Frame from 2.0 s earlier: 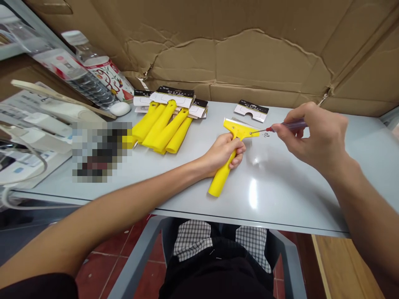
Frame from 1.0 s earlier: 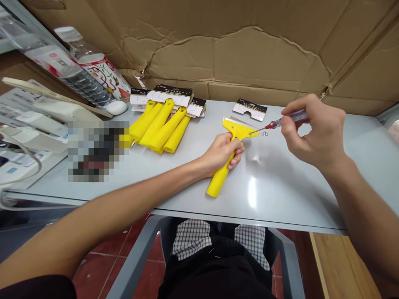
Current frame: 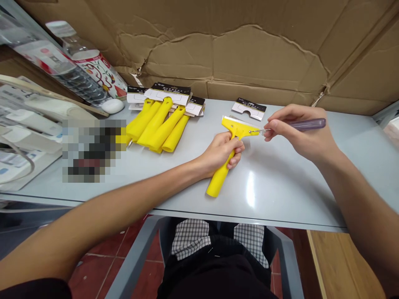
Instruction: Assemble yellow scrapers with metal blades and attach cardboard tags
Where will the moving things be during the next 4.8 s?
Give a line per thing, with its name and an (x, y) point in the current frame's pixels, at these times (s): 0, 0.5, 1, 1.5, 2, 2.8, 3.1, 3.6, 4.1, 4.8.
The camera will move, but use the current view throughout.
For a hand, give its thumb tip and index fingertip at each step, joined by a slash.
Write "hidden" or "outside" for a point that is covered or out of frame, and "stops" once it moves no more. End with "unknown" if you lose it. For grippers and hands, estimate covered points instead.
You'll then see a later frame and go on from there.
purple and red screwdriver: (290, 127) (282, 133) (278, 135) (278, 133) (287, 127) (290, 125) (288, 124) (284, 122) (285, 125) (282, 122)
right hand: (265, 123)/(268, 128) (259, 134)/(259, 131) (256, 134)/(259, 133) (256, 131)/(265, 136) (262, 123)/(269, 130) (267, 117)/(273, 124) (264, 118)/(283, 116) (270, 117)/(288, 111) (274, 123)/(281, 122) (274, 125)/(283, 122)

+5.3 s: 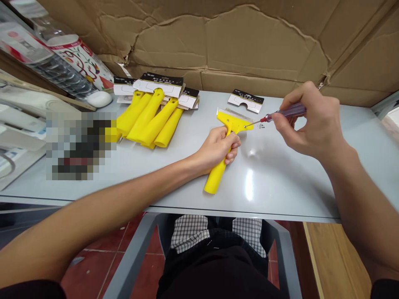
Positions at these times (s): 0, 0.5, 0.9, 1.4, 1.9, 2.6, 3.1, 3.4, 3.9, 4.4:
purple and red screwdriver: (281, 115) (282, 115) (282, 115) (281, 123) (281, 118) (278, 113) (279, 116) stops
right hand: (269, 121)/(280, 113) (270, 120)/(281, 113) (270, 118)/(282, 110) (268, 115)/(284, 125) (271, 114)/(274, 110) (280, 114)/(282, 111) (279, 117)/(284, 115) (274, 116)/(283, 119) (274, 118)/(285, 118) (273, 116)/(287, 119)

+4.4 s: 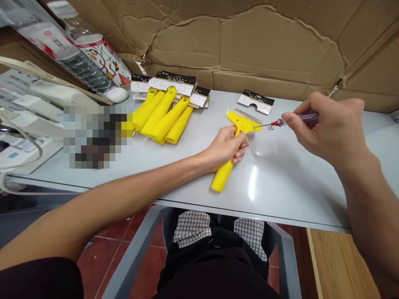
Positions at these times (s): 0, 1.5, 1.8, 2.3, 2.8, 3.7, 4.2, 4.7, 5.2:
yellow scraper with metal blade: (232, 149) (233, 150) (233, 150) (233, 150) (233, 151) (234, 140) stops
purple and red screwdriver: (290, 120) (291, 122) (290, 123) (287, 122) (288, 125) (285, 136) (286, 139) (285, 145) (285, 145)
left hand: (248, 141)/(242, 140) (249, 142)/(244, 142) (249, 142)/(245, 141) (251, 143)/(245, 140) (251, 143)/(245, 141) (248, 123)/(237, 113) (249, 125)/(238, 118) (247, 127)/(240, 120) (248, 130)/(243, 122)
right hand: (284, 118)/(299, 121) (284, 119)/(297, 120) (284, 121)/(293, 122) (286, 126)/(290, 123) (284, 124)/(289, 126) (283, 142)/(278, 141) (281, 145)/(277, 142) (275, 137)/(275, 137) (275, 130)/(268, 131)

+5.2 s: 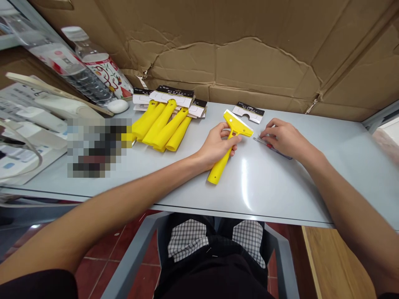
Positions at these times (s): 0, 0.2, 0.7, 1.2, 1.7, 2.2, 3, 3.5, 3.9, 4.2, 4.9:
yellow scraper with metal blade: (227, 147) (228, 147) (231, 155) (229, 155) (227, 153) (227, 152) (229, 157) (229, 157) (230, 157) (228, 150) (229, 149)
small silver screw: hidden hidden (254, 134) (251, 136) (253, 160) (255, 159) (251, 139) (252, 139) (253, 140) (252, 136) hidden
left hand: (242, 137)/(237, 130) (243, 139)/(238, 132) (248, 146)/(244, 138) (249, 147)/(244, 137) (242, 142)/(238, 134) (243, 143)/(239, 135) (248, 147)/(242, 138) (249, 147)/(243, 137) (250, 146)/(244, 136) (244, 142)/(241, 127) (238, 145)/(250, 134)
right hand: (266, 137)/(260, 139) (266, 136)/(262, 139) (258, 134)/(255, 137) (253, 137)/(251, 140) (259, 159)/(254, 163) (260, 159)/(254, 163) (250, 139)/(252, 141) (249, 140)/(256, 135) (253, 141)/(257, 132) (252, 138)/(258, 128) (255, 126)/(257, 128)

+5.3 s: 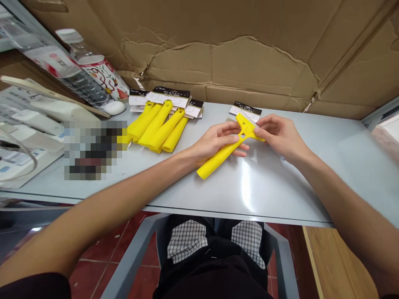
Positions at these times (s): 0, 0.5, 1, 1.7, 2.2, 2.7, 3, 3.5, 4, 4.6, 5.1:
yellow scraper with metal blade: (227, 150) (230, 153) (227, 153) (229, 163) (228, 163) (228, 163) (228, 163) (229, 164) (230, 156) (232, 159) (231, 160)
purple and red screwdriver: (269, 144) (269, 144) (269, 144) (269, 144) (269, 144) (269, 144) (269, 144) (269, 144) (269, 144) (275, 125) (266, 133)
left hand: (245, 138)/(247, 128) (242, 139)/(241, 134) (238, 138)/(237, 131) (248, 152)/(244, 147) (247, 151)/(243, 147) (247, 151)/(244, 147) (247, 151)/(244, 147) (247, 152)/(243, 148) (238, 136)/(237, 133) (241, 139)/(236, 135) (242, 140)/(237, 136)
right hand: (252, 130)/(256, 127) (257, 128)/(257, 133) (268, 136)/(261, 137) (251, 137)/(252, 142) (251, 139)/(249, 143) (251, 138)/(248, 143) (251, 137)/(248, 141) (250, 138)/(250, 141) (263, 142)/(269, 138) (271, 130)/(262, 127) (263, 135)/(253, 133)

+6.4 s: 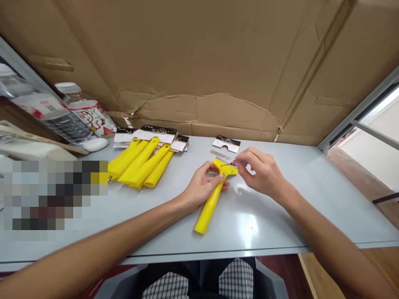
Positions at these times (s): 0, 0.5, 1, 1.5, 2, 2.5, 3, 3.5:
purple and red screwdriver: (240, 164) (239, 166) (243, 166) (243, 164) (237, 168) (236, 167) (234, 169) (237, 169)
right hand: (239, 162)/(236, 165) (236, 167)/(238, 168) (237, 164)/(244, 167) (239, 160)/(246, 163) (236, 164)/(240, 165) (233, 161)/(245, 163) (235, 164)/(240, 164) (238, 158)/(253, 168)

